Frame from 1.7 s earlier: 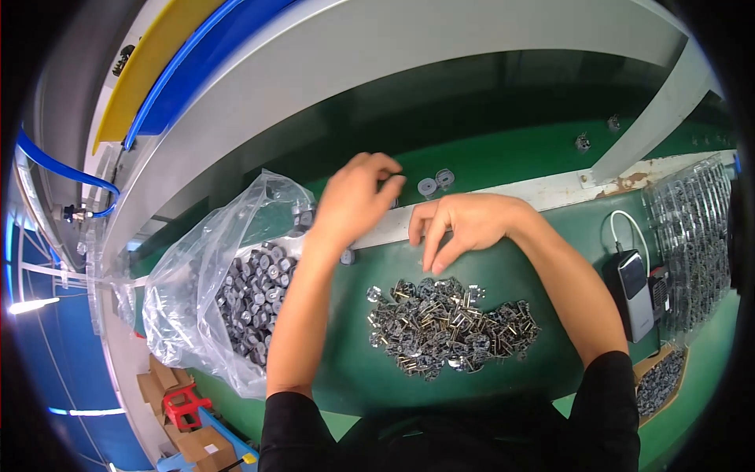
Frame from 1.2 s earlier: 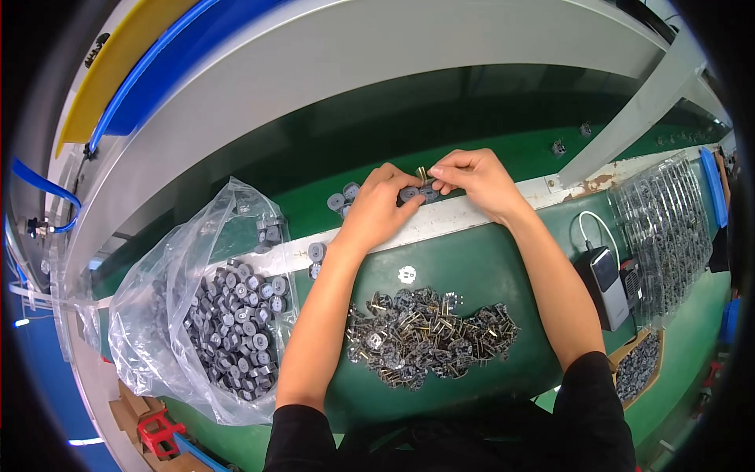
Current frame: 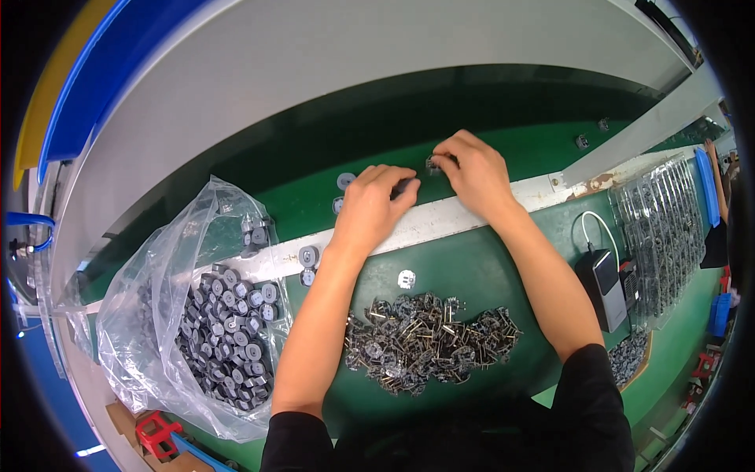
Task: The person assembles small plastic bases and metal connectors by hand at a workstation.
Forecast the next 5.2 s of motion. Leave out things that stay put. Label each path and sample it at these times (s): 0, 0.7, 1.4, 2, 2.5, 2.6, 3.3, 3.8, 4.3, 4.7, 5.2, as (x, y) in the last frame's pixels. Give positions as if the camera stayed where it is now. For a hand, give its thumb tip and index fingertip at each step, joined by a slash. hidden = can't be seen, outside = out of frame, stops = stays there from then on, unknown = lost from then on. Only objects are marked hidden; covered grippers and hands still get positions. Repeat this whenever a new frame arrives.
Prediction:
gray round plastic base: (434, 166) (462, 161) (509, 153) stops
gray round plastic base: (401, 186) (399, 179) (414, 188) (434, 175) (451, 164) stops
gray round plastic base: hidden hidden hidden hidden hidden hidden (379, 178) (380, 178) (384, 180) (393, 185) (395, 182)
metal pronged connector: (433, 163) (464, 157) (509, 151) stops
metal pronged connector: (406, 280) (424, 184) (414, 187) (434, 173) (451, 161) stops
metal pronged connector: hidden hidden hidden hidden hidden hidden hidden (426, 231) (406, 213) (405, 181) (407, 177)
left hand: (413, 190)/(407, 178) (398, 192)/(399, 166) (417, 200)/(402, 183) (372, 174)/(362, 154) (392, 185)/(385, 161) (390, 184)/(386, 160) (386, 183)/(380, 167) (388, 184)/(381, 169) (391, 186)/(386, 171) (401, 191)/(398, 173) (402, 188)/(398, 172)
right hand: (436, 164)/(435, 155) (420, 191)/(422, 186) (419, 181)/(425, 180) (428, 187)/(425, 175) (403, 313)/(396, 299) (404, 313)/(400, 302) (411, 231)/(398, 223) (421, 243)/(415, 233) (419, 210)/(425, 205) (419, 175)/(419, 170) (423, 167)/(423, 164)

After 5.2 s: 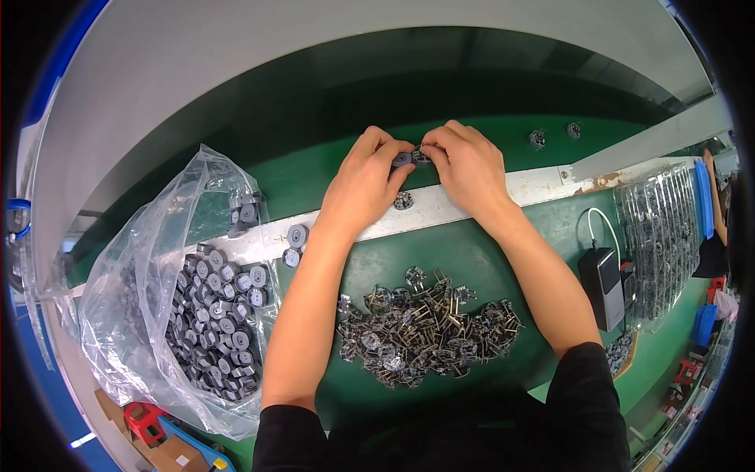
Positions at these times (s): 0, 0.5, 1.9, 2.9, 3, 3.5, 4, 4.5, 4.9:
gray round plastic base: (420, 157) (544, 131) stops
gray round plastic base: (402, 159) (389, 174) (389, 174) (426, 159) (426, 158) (426, 164) (428, 165) (455, 149) (455, 149)
metal pronged connector: (420, 155) (544, 129) stops
metal pronged connector: (402, 201) (408, 196) (427, 150) (427, 151) (428, 152) (426, 162) (427, 162) (455, 146) (455, 146)
left hand: (408, 167)/(405, 149) (388, 143)/(386, 135) (417, 168)/(413, 145) (418, 171)/(414, 145) (420, 172)/(413, 147) (424, 176)/(416, 153) (425, 175)/(416, 154) (408, 169)/(406, 141) (406, 170)/(408, 141)
right hand: (432, 147)/(432, 143) (404, 210)/(402, 186) (435, 140)/(437, 137) (434, 143)/(437, 141) (434, 145)/(436, 142) (433, 156)/(431, 152) (435, 156)/(435, 154) (420, 243)/(409, 230) (426, 255)/(409, 245)

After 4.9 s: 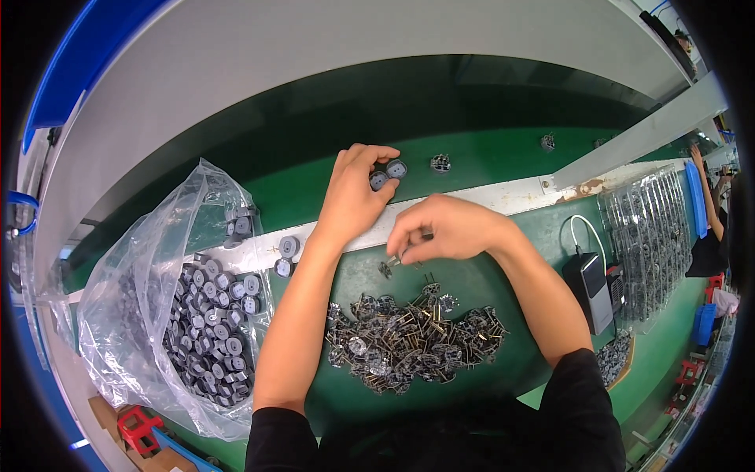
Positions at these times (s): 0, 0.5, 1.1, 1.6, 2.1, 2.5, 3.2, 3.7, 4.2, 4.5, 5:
gray round plastic base: (396, 169) (405, 181) (406, 179) (521, 156) stops
gray round plastic base: (379, 181) (388, 182) (393, 184) (388, 177) (389, 172) (397, 175) (404, 181) (443, 173) stops
gray round plastic base: (289, 245) (289, 245) (289, 245) (289, 245) (289, 245) (289, 245) (289, 245) (290, 241) (330, 202) (373, 177) (374, 165)
gray round plastic base: (284, 267) (284, 267) (284, 267) (284, 267) (284, 267) (284, 267) (284, 267) (286, 267) (328, 225) (355, 169) (359, 180)
metal pronged connector: (395, 258) (417, 169) (407, 176) (522, 154) stops
metal pronged connector: (386, 269) (395, 259) (395, 259) (395, 259) (381, 241) (387, 224) (404, 179) (443, 171) stops
metal pronged connector: hidden hidden hidden hidden hidden hidden hidden (365, 307) (374, 283) (381, 271) (382, 228)
left hand: (390, 185)/(392, 157) (399, 191)/(402, 159) (403, 190)/(403, 167) (387, 191)/(395, 167) (390, 185)/(380, 161) (394, 189)/(385, 167) (405, 190)/(394, 167) (303, 251)/(273, 224) (333, 212)/(329, 187) (357, 179)/(353, 152) (362, 186)/(357, 159)
right hand: (410, 265)/(394, 256) (422, 172)/(420, 164) (421, 169)/(422, 164) (402, 222)/(411, 207) (390, 250)/(407, 242) (393, 224)/(394, 216) (416, 173)/(416, 163) (377, 303)/(365, 295) (379, 283)/(366, 277) (381, 269)/(362, 268) (392, 230)/(364, 222)

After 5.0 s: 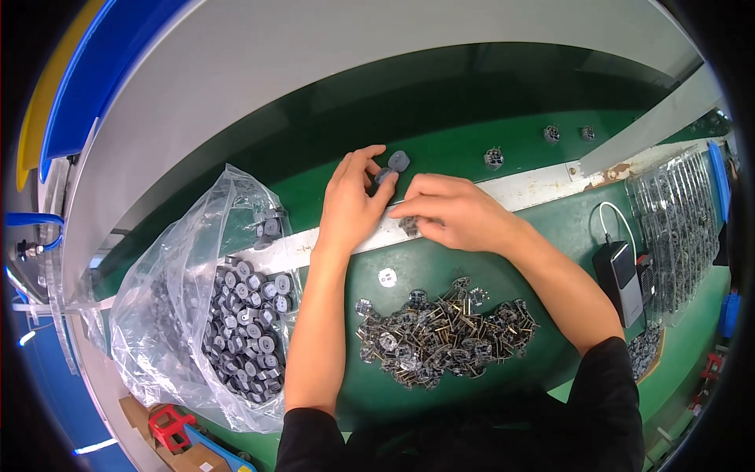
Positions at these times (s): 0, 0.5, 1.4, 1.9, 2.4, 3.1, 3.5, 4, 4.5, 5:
gray round plastic base: (399, 160) (396, 158) (421, 178) (423, 181) (568, 140) stops
gray round plastic base: (385, 177) (394, 174) (408, 179) (413, 180) (383, 163) (409, 175) (419, 177) (417, 175) (418, 175) (424, 178)
metal pronged connector: (409, 224) (394, 236) (420, 177) (423, 178) (568, 137) stops
metal pronged connector: hidden (391, 247) (397, 254) (397, 254) (397, 254) (422, 173) stops
left hand: (389, 182)/(382, 155) (386, 172)/(381, 155) (409, 191)/(410, 168) (410, 190)/(413, 167) (385, 176)/(380, 153) (405, 188)/(399, 158) (415, 189)/(406, 154) (413, 189)/(406, 156) (416, 188)/(405, 156) (419, 187)/(413, 153)
right hand: (420, 225)/(392, 219) (417, 234)/(403, 223) (430, 166)/(430, 160) (437, 166)/(439, 164) (404, 235)/(396, 210) (424, 180)/(425, 174) (423, 171)/(424, 168) (426, 170)/(430, 168) stops

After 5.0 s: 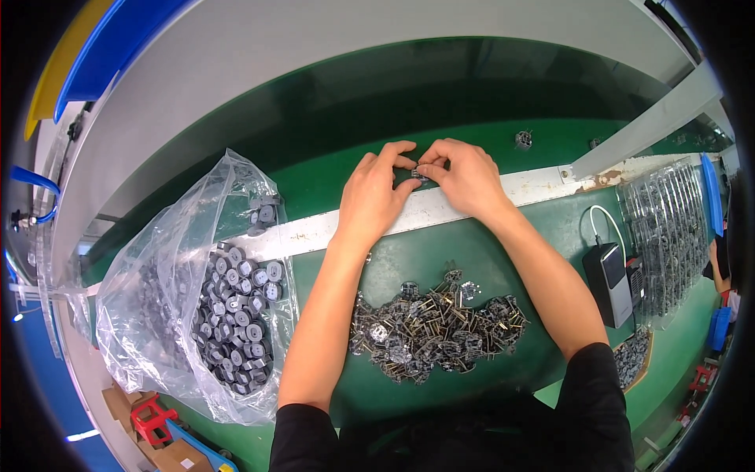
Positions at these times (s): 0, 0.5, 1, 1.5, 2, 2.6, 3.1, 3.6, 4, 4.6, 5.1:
gray round plastic base: (419, 176) (428, 164) (496, 149) stops
gray round plastic base: hidden hidden (279, 187) (393, 169) (393, 164) (403, 177) (395, 171) (401, 172) (406, 173) (415, 176) (451, 167)
gray round plastic base: hidden hidden (263, 190) (374, 163) (374, 168) (383, 169) (376, 172) (374, 169) (359, 175) (389, 178) (358, 164)
metal pronged connector: (418, 173) (428, 162) (496, 148) stops
metal pronged connector: (365, 252) (365, 252) (380, 234) (396, 215) (412, 194) (413, 191) (417, 184) (417, 181) (417, 178) (417, 174) (452, 166)
left hand: (414, 183)/(410, 149) (333, 184)/(319, 174) (279, 200)/(274, 176) (381, 179)/(377, 152) (377, 173)/(370, 167) (382, 170)/(376, 170) (380, 178)/(384, 161) (375, 174)/(377, 158) (373, 178)/(372, 163) (402, 187)/(398, 171) (367, 169)/(360, 151)
right hand: (424, 169)/(427, 168) (427, 165)/(423, 150) (384, 254)/(372, 240) (410, 217)/(401, 211) (416, 194)/(410, 188) (429, 201)/(418, 193) (408, 194)/(409, 186) (397, 170)/(400, 166) (393, 170)/(393, 167) (415, 172)/(417, 169) (415, 166)/(420, 150)

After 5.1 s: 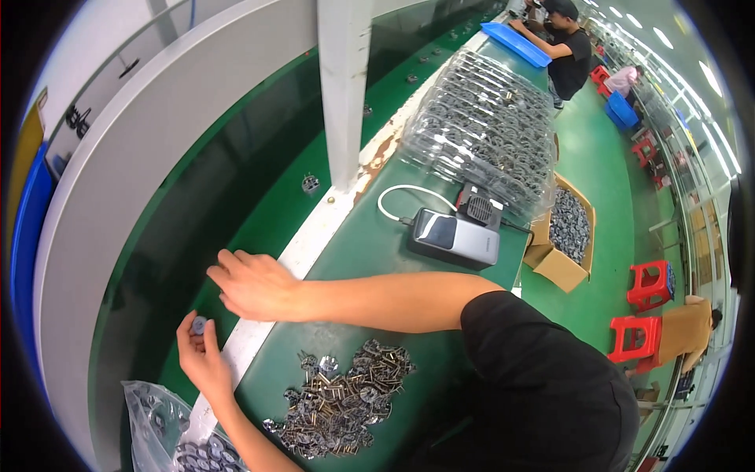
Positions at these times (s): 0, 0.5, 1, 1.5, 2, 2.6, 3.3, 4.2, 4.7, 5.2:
gray round plastic base: (229, 299) (241, 273) (241, 273) (241, 273) (241, 273) (241, 273) (241, 273) (241, 273) hidden hidden
gray round plastic base: (199, 326) (199, 322) (203, 325) (212, 314) (212, 311) (228, 307) (224, 311) (188, 300) (200, 273) (200, 273)
metal pronged connector: (227, 298) (241, 272) (241, 272) (241, 272) (241, 272) (241, 272) (241, 272) (241, 272) hidden hidden
metal pronged connector: hidden hidden hidden (278, 382) (253, 334) (230, 277) (224, 309) (189, 299) (200, 272) (200, 272)
left hand: (207, 324)/(194, 315) (202, 326)/(192, 316) (206, 331)/(195, 316) (221, 326)/(207, 306) (221, 328)/(206, 307) (237, 317)/(215, 295) (235, 314)/(212, 291) (185, 309)/(181, 293) (190, 340)/(188, 323) (204, 361)/(200, 350)
right hand: (230, 297)/(223, 283) (307, 419)/(297, 412) (296, 401)/(285, 404) (287, 376)/(273, 384) (242, 368)/(234, 361) (230, 276)/(228, 270) (233, 301)/(224, 299) (516, 108)/(519, 110) (539, 89)/(531, 95) (512, 98)/(511, 95)

